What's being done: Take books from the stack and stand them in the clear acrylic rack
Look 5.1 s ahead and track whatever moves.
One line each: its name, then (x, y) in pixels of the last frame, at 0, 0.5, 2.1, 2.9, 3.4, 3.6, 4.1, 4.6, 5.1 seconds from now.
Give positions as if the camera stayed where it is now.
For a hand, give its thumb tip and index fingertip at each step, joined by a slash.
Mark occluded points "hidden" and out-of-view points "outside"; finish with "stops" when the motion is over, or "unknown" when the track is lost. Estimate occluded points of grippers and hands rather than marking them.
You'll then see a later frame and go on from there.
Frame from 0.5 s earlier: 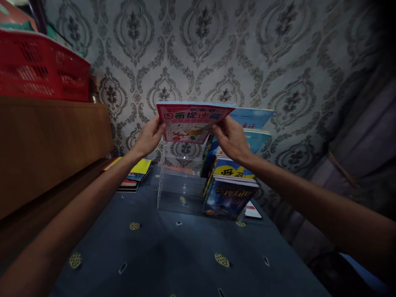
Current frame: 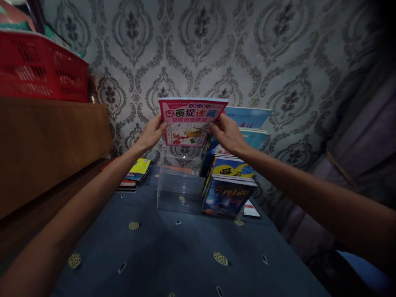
pink picture book with fox and tiger cover: (189, 126) (187, 130) hidden hidden (188, 135) stops
yellow workbook: (135, 166) (135, 166) (135, 166) (135, 166) (135, 166) (135, 166) (130, 166) (129, 175) (119, 217)

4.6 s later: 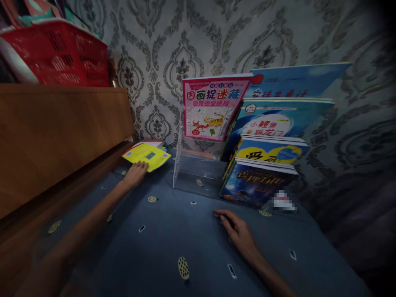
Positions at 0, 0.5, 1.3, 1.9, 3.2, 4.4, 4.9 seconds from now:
yellow workbook: (147, 156) (140, 191) (142, 222) (191, 241) (202, 243) stops
left hand: (142, 172)/(148, 167) (126, 198)/(133, 192) (145, 212)/(144, 196) (195, 231)/(192, 209) (186, 214)/(188, 204) (200, 220)/(202, 207) (216, 224)/(221, 213)
right hand: (219, 215)/(213, 213) (219, 217)/(212, 215) (219, 217)/(211, 215) (222, 217)/(213, 213) (215, 221)/(212, 206) (214, 221)/(211, 205) (227, 210)/(226, 193)

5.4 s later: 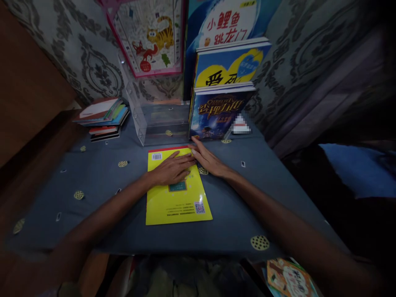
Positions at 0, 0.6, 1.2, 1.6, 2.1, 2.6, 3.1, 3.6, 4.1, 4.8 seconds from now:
yellow workbook: (177, 182) (176, 182) (177, 183) (177, 183) (174, 185) (174, 185) (173, 184) (173, 184) (171, 185) (173, 232)
left hand: (190, 173)/(198, 163) (198, 214)/(210, 204) (173, 172)/(179, 162) (152, 160)/(161, 152) (151, 158)/(160, 150) (152, 160)/(160, 150) (152, 160)/(161, 153) (188, 163)/(193, 154) (187, 196)/(195, 179) (152, 274)/(181, 256)

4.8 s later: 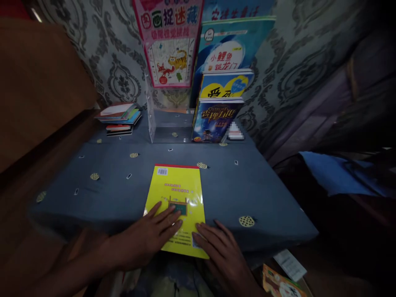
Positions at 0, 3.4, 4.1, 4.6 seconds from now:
yellow workbook: (176, 206) (174, 176) (164, 171) (164, 169)
right hand: (206, 247)/(192, 233) (186, 159)/(187, 151) (200, 148)/(194, 149) (207, 143)/(200, 144)

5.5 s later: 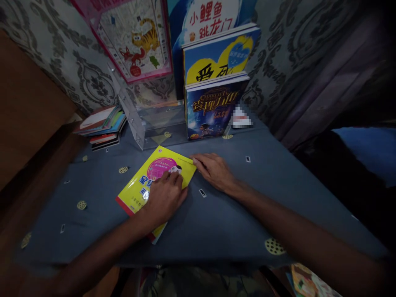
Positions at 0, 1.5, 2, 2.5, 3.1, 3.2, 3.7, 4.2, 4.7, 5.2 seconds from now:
yellow workbook: (157, 186) (158, 191) (163, 195) (165, 196) (164, 197) (165, 197) (164, 198) (162, 197) (166, 191) (170, 189)
left hand: (186, 187)/(181, 183) (179, 180)/(178, 178) (162, 195)/(157, 181) (189, 247)/(187, 220) (183, 232)/(189, 231) (181, 231)/(188, 233) (190, 250)/(193, 237) (169, 224)/(176, 210) (161, 176)/(161, 162) (161, 176)/(160, 162)
right hand: (194, 160)/(188, 160) (192, 162)/(190, 168) (187, 168)/(182, 162) (184, 172)/(180, 162) (184, 173)/(179, 163) (184, 174)/(179, 163) (182, 183)/(179, 165) (186, 230)/(175, 195) (184, 213)/(174, 180) (170, 162)/(177, 148)

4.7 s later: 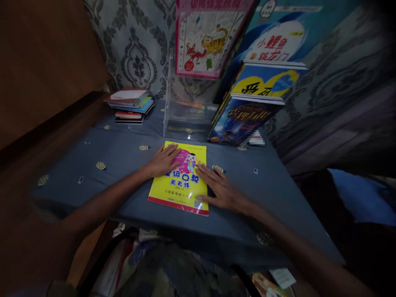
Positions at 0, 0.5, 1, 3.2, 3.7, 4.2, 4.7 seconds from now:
yellow workbook: (182, 175) (183, 175) (180, 175) (193, 163) (192, 162) stops
left hand: (181, 162)/(181, 150) (180, 162)/(181, 150) (178, 161)/(175, 149) (184, 146)/(184, 154) (187, 148)/(190, 148) (183, 139)/(186, 138) (176, 132)/(178, 129)
right hand: (196, 196)/(193, 168) (190, 153)/(196, 143) (185, 194)/(187, 173) (217, 150)/(197, 149) (219, 148)/(198, 149) (217, 148)/(198, 144) (211, 145)/(202, 155)

